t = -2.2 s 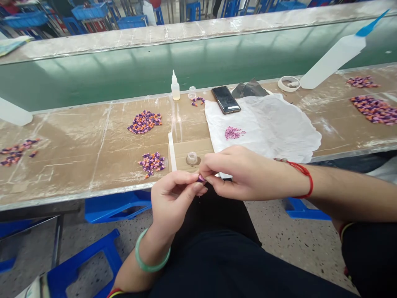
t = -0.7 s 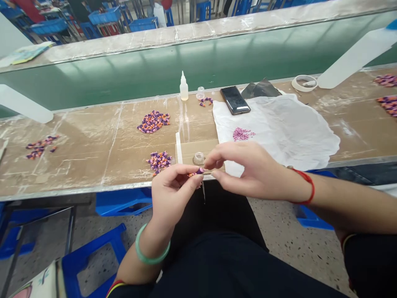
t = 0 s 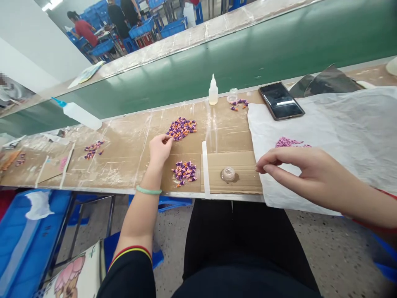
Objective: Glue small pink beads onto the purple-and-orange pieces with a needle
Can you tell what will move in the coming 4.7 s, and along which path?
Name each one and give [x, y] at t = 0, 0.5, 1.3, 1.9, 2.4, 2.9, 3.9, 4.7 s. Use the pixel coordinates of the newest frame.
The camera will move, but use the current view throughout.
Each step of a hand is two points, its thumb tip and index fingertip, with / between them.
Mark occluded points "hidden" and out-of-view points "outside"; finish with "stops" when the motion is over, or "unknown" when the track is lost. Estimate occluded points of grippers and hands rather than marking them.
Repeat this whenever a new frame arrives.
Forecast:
purple-and-orange piece: hidden [173, 140] [202, 196] [209, 201] [211, 204] [228, 199] hidden hidden
left hand: [172, 140]/[173, 141] [173, 142]/[174, 139] [210, 197]/[205, 199] [215, 201]/[210, 206] [214, 203]/[211, 207] [234, 198]/[233, 205] [265, 199]/[262, 205] [254, 199]/[255, 210]
right hand: [264, 167]/[260, 174] [286, 162]/[281, 172] [285, 153]/[279, 157] [286, 157]/[284, 160] [284, 156]/[282, 160] [283, 159]/[281, 164] [277, 197]/[280, 207] [275, 203]/[277, 211]

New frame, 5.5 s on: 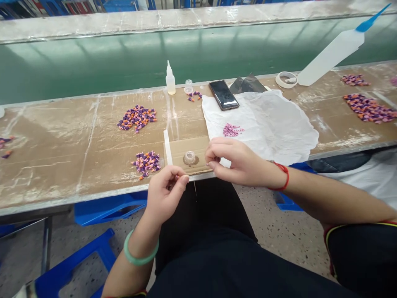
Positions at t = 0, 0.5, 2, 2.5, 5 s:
purple-and-orange piece: hidden [180, 180] [187, 185] [188, 183] hidden
left hand: [187, 175]/[185, 182] [184, 182]/[181, 183] [192, 188]/[184, 189] [195, 189]/[186, 188] [156, 163]/[155, 163]
right hand: [210, 161]/[215, 169] [194, 155]/[197, 155] [200, 183]/[201, 190] [198, 180]/[201, 190] [237, 134]/[232, 138]

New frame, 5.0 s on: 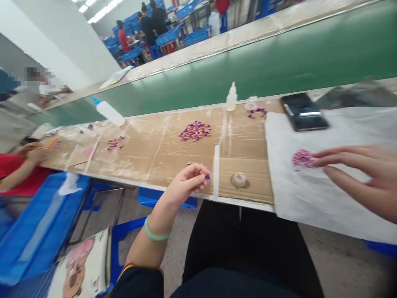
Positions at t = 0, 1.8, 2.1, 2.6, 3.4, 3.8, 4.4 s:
purple-and-orange piece: [207, 176] [236, 207] [263, 220] [261, 216] [255, 214] [245, 205] [231, 193]
small pink bead: hidden hidden [275, 213] hidden hidden [259, 205] [253, 196]
left hand: [209, 177]/[206, 175] [241, 203]/[237, 202] [269, 211]/[267, 215] [265, 209]/[257, 216] [258, 202]/[251, 210] [247, 202]/[253, 209] [230, 190]/[231, 193]
right hand: [323, 169]/[312, 169] [295, 182]/[303, 193] [284, 211]/[290, 227] [274, 207]/[272, 218] [272, 214]/[264, 217] [269, 210]/[269, 216] [261, 196]/[266, 206]

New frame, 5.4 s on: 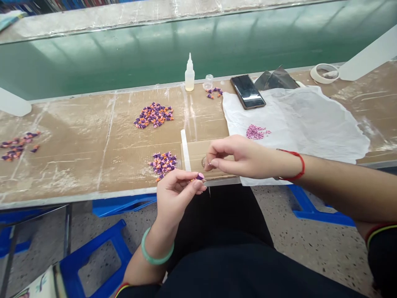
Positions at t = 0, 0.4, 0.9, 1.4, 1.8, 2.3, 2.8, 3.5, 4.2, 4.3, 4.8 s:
purple-and-orange piece: [200, 177] [211, 183] [216, 185] [215, 186] [202, 180] hidden hidden hidden hidden hidden hidden
purple-and-orange piece: hidden hidden hidden hidden hidden hidden [151, 124] [185, 170] [215, 196] [220, 191] [242, 174]
small pink bead: [219, 180] [214, 180] [219, 183] [217, 184] [206, 177] hidden hidden hidden hidden hidden hidden
left hand: [204, 181]/[198, 178] [215, 189]/[206, 185] [219, 191]/[215, 187] [217, 190]/[212, 188] [209, 184]/[203, 180] [150, 134]/[151, 135] [154, 131]/[154, 124] [197, 171]/[186, 172] [215, 192]/[213, 196] [220, 187]/[219, 192] [247, 170]/[244, 176]
right hand: [212, 163]/[216, 168] [220, 180]/[225, 186] [224, 185]/[228, 191] [226, 184]/[226, 195] [229, 174]/[222, 179] [243, 154]/[238, 159] [257, 151]/[253, 156] [267, 146]/[266, 149] [251, 141]/[249, 145] [251, 142]/[248, 147] [250, 167]/[247, 177]

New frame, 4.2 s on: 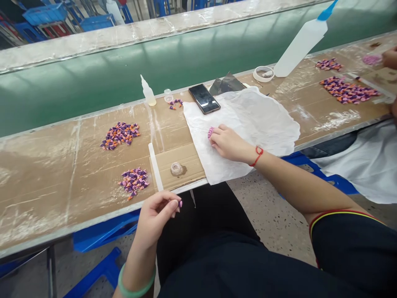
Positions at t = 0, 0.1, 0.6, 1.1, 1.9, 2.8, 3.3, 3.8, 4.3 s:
purple-and-orange piece: [179, 204] [183, 198] [197, 178] [196, 180] hidden [169, 190] [172, 190] [159, 190] [164, 195]
small pink bead: hidden hidden hidden hidden [196, 181] hidden hidden hidden [169, 191]
left hand: [178, 200]/[179, 204] [182, 194]/[183, 199] [200, 174]/[201, 179] [197, 176]/[196, 183] [191, 184]/[195, 190] [173, 193]/[170, 191] [176, 193]/[172, 192] [160, 194]/[158, 192] [167, 200]/[162, 197]
right hand: [214, 143]/[213, 147] [213, 144]/[212, 149] [203, 170]/[202, 179] [198, 174]/[201, 181] [198, 181]/[203, 186] [181, 163]/[187, 168] [178, 166]/[180, 166] [168, 177]/[175, 180] [170, 191]/[180, 195]

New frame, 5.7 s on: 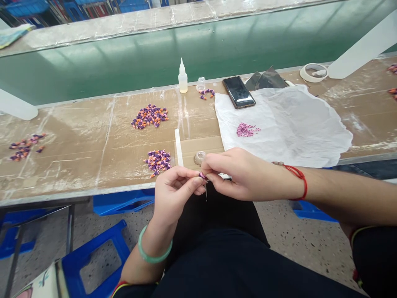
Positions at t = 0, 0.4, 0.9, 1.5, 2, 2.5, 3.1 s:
purple-and-orange piece: [202, 175] [201, 175] [194, 168] hidden hidden hidden hidden
purple-and-orange piece: hidden hidden hidden [156, 121] [159, 129] [171, 148] [191, 178]
small pink bead: [203, 175] [204, 173] [197, 167] hidden hidden hidden hidden
left hand: [205, 178]/[199, 177] [203, 176]/[202, 174] [189, 169]/[194, 170] [157, 125]/[157, 125] [163, 133]/[162, 131] [181, 155]/[176, 160] [195, 178]/[189, 178]
right hand: [210, 174]/[213, 183] [216, 172]/[212, 177] [230, 160]/[223, 165] [242, 152]/[238, 157] [263, 130]/[257, 133] [243, 138]/[239, 142] [243, 141]/[242, 145]

